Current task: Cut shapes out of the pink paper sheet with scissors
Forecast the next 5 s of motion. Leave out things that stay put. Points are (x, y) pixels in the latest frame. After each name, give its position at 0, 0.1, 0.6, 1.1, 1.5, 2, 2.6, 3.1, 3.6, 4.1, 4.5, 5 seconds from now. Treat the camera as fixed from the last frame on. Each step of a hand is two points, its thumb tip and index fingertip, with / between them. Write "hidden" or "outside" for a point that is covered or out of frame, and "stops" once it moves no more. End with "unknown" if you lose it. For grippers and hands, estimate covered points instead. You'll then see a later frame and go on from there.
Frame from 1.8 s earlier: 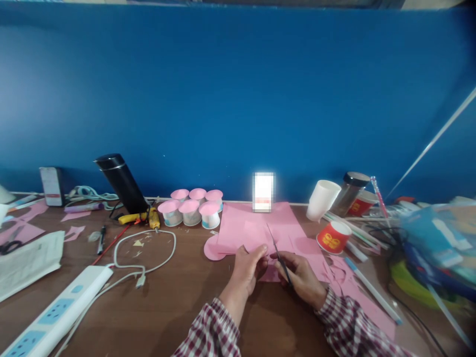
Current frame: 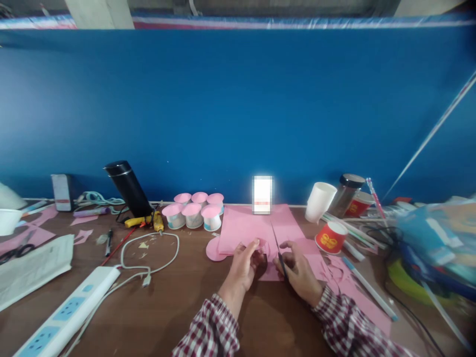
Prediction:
black-handled scissors: (280, 253) (282, 253) (283, 249) (288, 244) (285, 246) (276, 253) stops
small pink paper piece: hidden (261, 240) (258, 232) (256, 233) (252, 234) (253, 234) stops
right hand: (273, 258)/(279, 249) (274, 257)/(283, 255) (277, 253)/(283, 247) (281, 249)/(285, 234) (278, 251)/(280, 237) (272, 263)/(267, 251) (271, 262)/(265, 255) stops

